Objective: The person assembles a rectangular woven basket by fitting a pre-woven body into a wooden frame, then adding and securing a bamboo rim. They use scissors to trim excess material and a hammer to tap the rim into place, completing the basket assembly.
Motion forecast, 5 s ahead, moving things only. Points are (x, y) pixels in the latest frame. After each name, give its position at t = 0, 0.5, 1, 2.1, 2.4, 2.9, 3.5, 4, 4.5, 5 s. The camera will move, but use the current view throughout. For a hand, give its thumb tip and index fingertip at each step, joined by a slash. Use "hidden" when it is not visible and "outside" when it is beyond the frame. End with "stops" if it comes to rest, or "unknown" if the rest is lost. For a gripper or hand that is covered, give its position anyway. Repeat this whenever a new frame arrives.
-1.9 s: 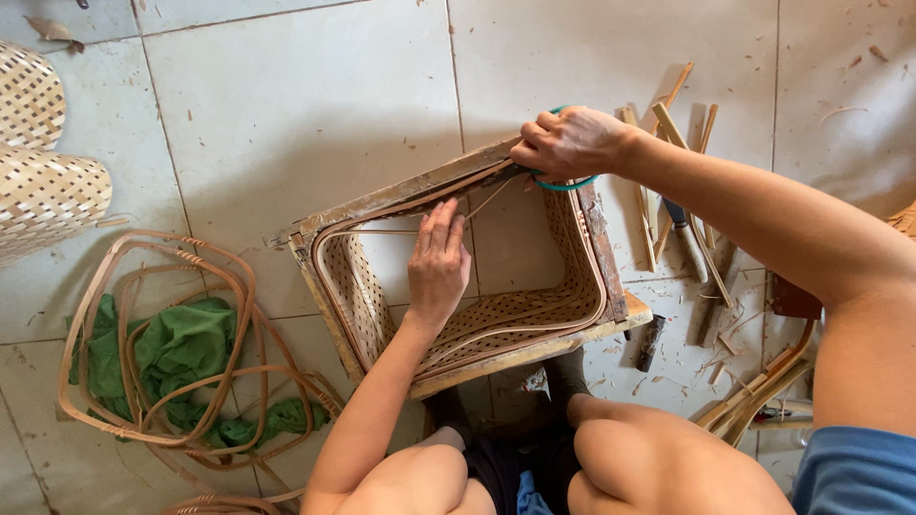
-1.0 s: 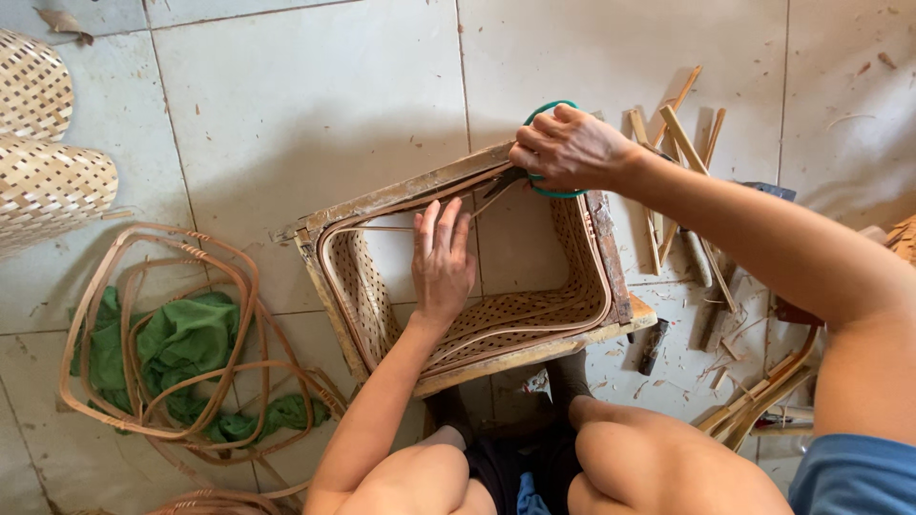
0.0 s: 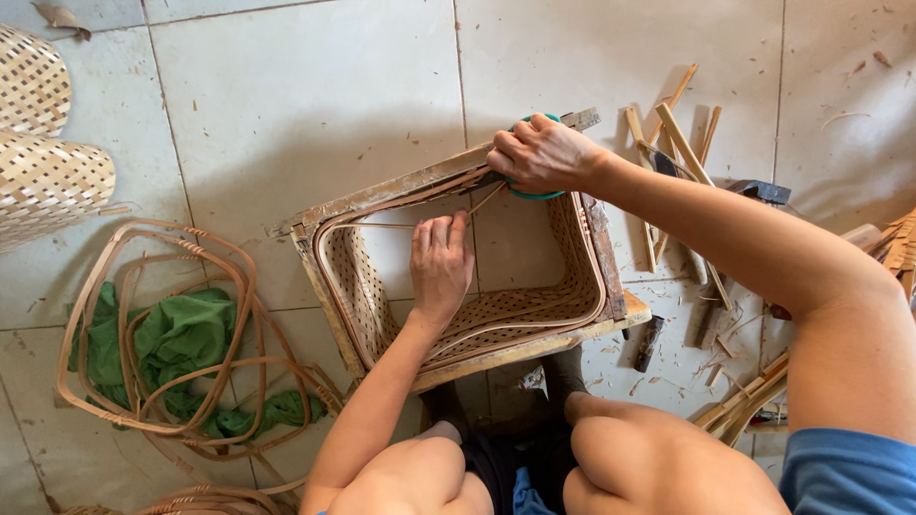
teal-handled scissors: (515, 179) (508, 181) (503, 186) (516, 176) (513, 174) (490, 185) stops
right hand: (503, 178)/(514, 150) (498, 181)/(504, 155) (496, 173)/(508, 159) (518, 193)/(522, 148) (518, 187)/(516, 144) (496, 204)/(488, 159) (491, 193)/(494, 158) (490, 191)/(490, 151) (502, 199)/(497, 151) (495, 204)/(490, 152)

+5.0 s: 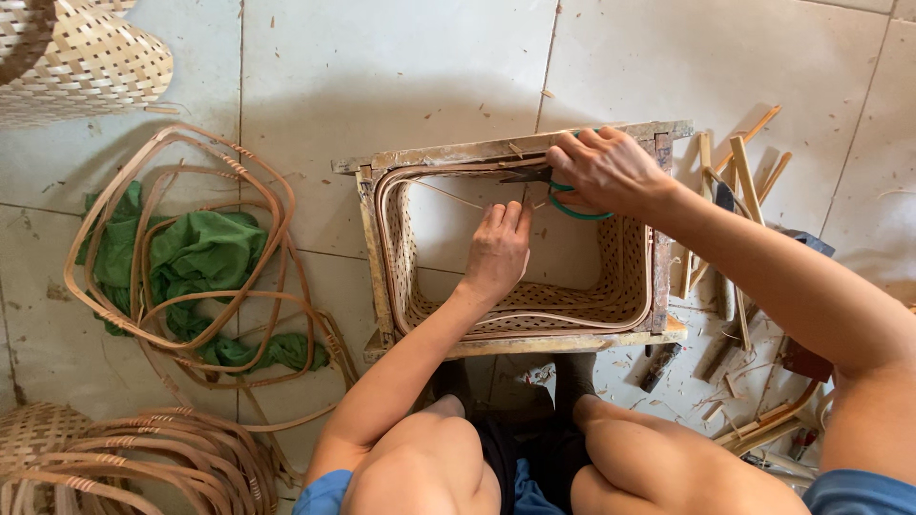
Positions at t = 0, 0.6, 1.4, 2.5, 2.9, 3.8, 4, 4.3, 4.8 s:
teal-handled scissors: (552, 179) (529, 182) (517, 176) (494, 177) (499, 174) (498, 179) (496, 178) (482, 178) (481, 177)
left hand: (518, 238)/(525, 200) (517, 242)/(522, 210) (523, 244)/(524, 214) (531, 234)/(527, 218) (532, 234)/(530, 222) (528, 245)/(528, 212) stops
right hand: (552, 201)/(562, 149) (530, 170)/(534, 155) (519, 173)/(524, 153) (497, 173)/(505, 154) (505, 185)/(510, 146) (496, 190)/(513, 148) (490, 190)/(507, 147) (485, 185)/(493, 147) (478, 178)/(489, 150)

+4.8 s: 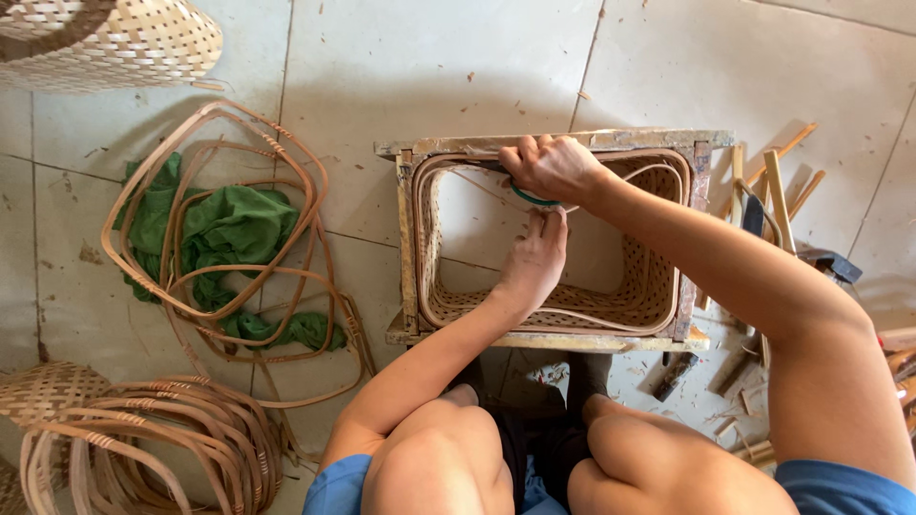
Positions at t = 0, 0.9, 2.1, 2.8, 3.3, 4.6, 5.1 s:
teal-handled scissors: (512, 176) (692, 113) (756, 238) stops
thin bamboo rim hoop: (551, 245) (547, 253) (534, 249) (539, 249) (536, 251) (526, 247) (528, 248)
left hand: (551, 245)/(554, 207) (552, 204)/(564, 187) (540, 361)/(538, 313) (586, 196)/(562, 137) (586, 196)/(556, 149) (543, 327)/(548, 313) (545, 323)/(549, 314)
right hand: (508, 177)/(522, 151) (661, 112)/(703, 109) (549, 308)/(550, 301) (505, 334)/(508, 326) (502, 337)/(502, 326) (653, 331)/(657, 332) (653, 337)/(653, 335)

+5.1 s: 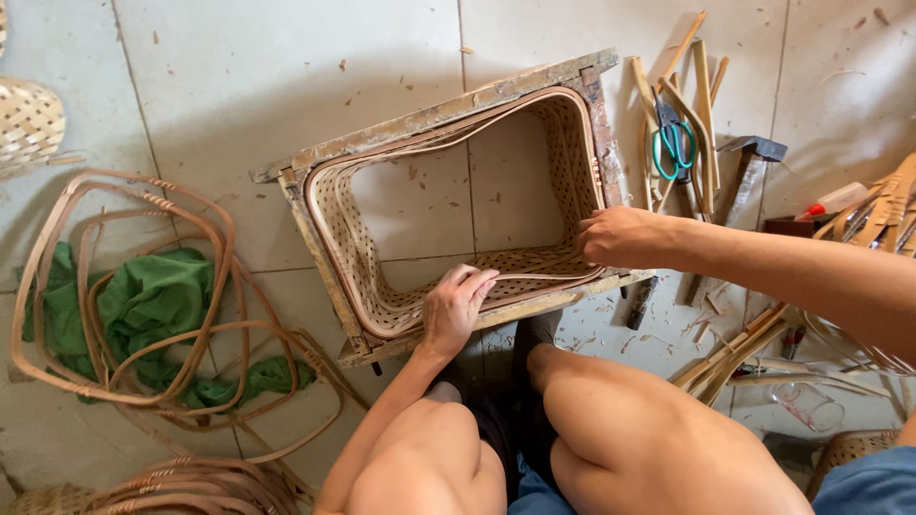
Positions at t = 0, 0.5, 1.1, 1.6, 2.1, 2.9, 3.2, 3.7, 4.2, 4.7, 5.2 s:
wooden frame with woven basket body: (455, 212) (455, 212) (455, 212) (455, 212) (455, 212) (455, 212) (455, 212) (455, 212) (455, 212) (457, 211) (436, 170)
thin bamboo rim hoop: (455, 213) (461, 209) (473, 200) (470, 200) (472, 200) (471, 200) (471, 202) (471, 202) (468, 202) (460, 209) (436, 169)
left hand: (491, 282)/(493, 273) (507, 298)/(495, 265) (509, 313)/(502, 267) (506, 305)/(504, 263) (508, 306)/(507, 267) (510, 308)/(506, 268) (508, 311)/(505, 270) (510, 312)/(506, 274) (506, 317)/(503, 276) (508, 313)/(493, 259) (478, 283)/(463, 238)
right hand: (602, 260)/(602, 258) (591, 257)/(595, 245) (341, 252)/(356, 223) (348, 257)/(366, 251) (357, 255)/(370, 248) (355, 251)/(358, 248) (348, 256)/(363, 250) (346, 252)/(359, 246) (348, 256)/(361, 234) (626, 219)/(623, 205) (533, 223)/(527, 197)

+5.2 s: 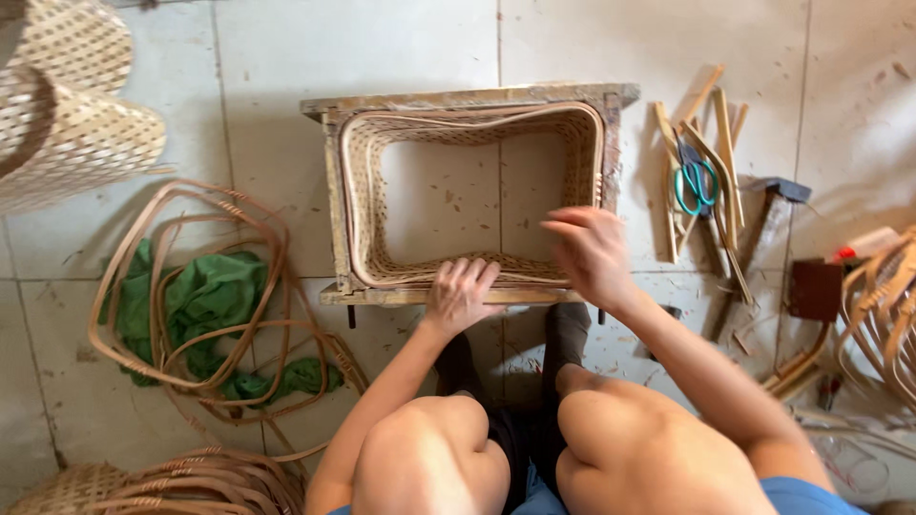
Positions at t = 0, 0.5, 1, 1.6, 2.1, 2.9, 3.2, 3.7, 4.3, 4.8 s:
wooden frame with woven basket body: (472, 196) (480, 194) (479, 200) (439, 174) (427, 166) (464, 218) (472, 214) (468, 236) stops
thin bamboo rim hoop: (472, 196) (479, 193) (478, 200) (438, 175) (427, 166) (464, 218) (472, 214) (468, 236) stops
long curved bamboo strip: (728, 207) (728, 207) (728, 207) (728, 207) (726, 227) (715, 236) (732, 249) (873, 192) (722, 117) (517, 86)
left hand: (504, 307)/(492, 263) (508, 307)/(496, 267) (502, 307)/(498, 273) (442, 301)/(467, 248) (499, 299)/(500, 270) (562, 278)/(555, 262) (577, 267)/(564, 253) (678, 258)/(674, 201) (636, 238)/(640, 220) (560, 200)/(577, 192)
right hand: (559, 251)/(554, 225) (342, 199)/(354, 201) (359, 212)/(364, 207) (734, 226)/(743, 218) (710, 248)/(723, 241) (720, 314)/(729, 305) (820, 304)/(827, 299) outside unknown

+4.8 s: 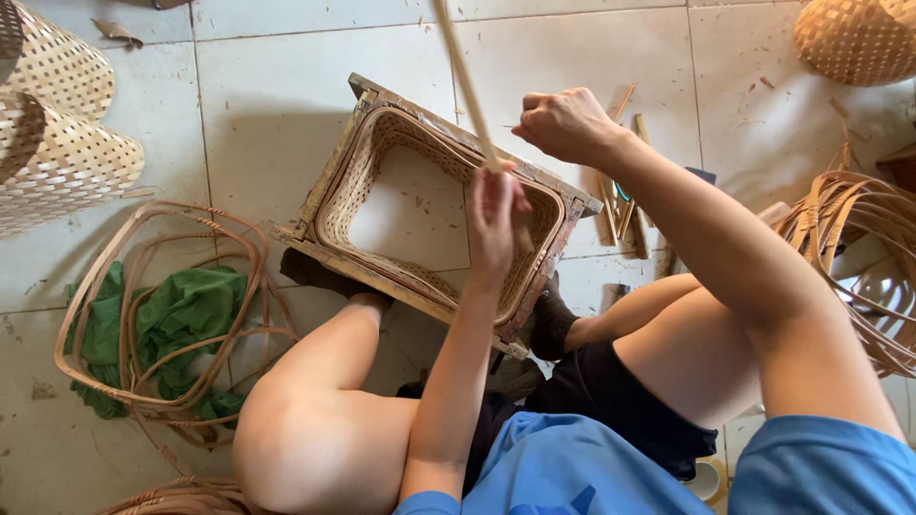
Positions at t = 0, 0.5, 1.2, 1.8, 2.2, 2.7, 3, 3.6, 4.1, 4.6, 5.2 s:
long curved bamboo strip: (465, 83) (493, 126) (499, 210) (444, 193) (462, 186) (451, 189) stops
flat bamboo strip: (617, 114) (617, 114) (617, 114) (617, 114) (617, 114) (617, 114) (613, 147) (643, 121) (433, 178) (437, 195) (455, 191)
left hand: (510, 180)/(522, 173) (538, 202)/(537, 193) (501, 201)/(502, 196) (499, 212)/(498, 209) (500, 198)/(500, 205) (569, 325)/(586, 323) (448, 233)/(461, 224) (425, 232)/(446, 206) (515, 235)/(514, 226) (521, 235)/(518, 224) (503, 222)/(499, 215)
right hand: (514, 106)/(539, 120) (446, 64)/(454, 72) (410, 133)/(399, 113) (398, 168)/(394, 156) (447, 149)/(431, 125) (612, 158)/(610, 140) (587, 128)/(615, 93) (619, 54)/(635, 52) (362, 137)/(383, 137) (369, 141)/(389, 138) (393, 153)/(387, 117)

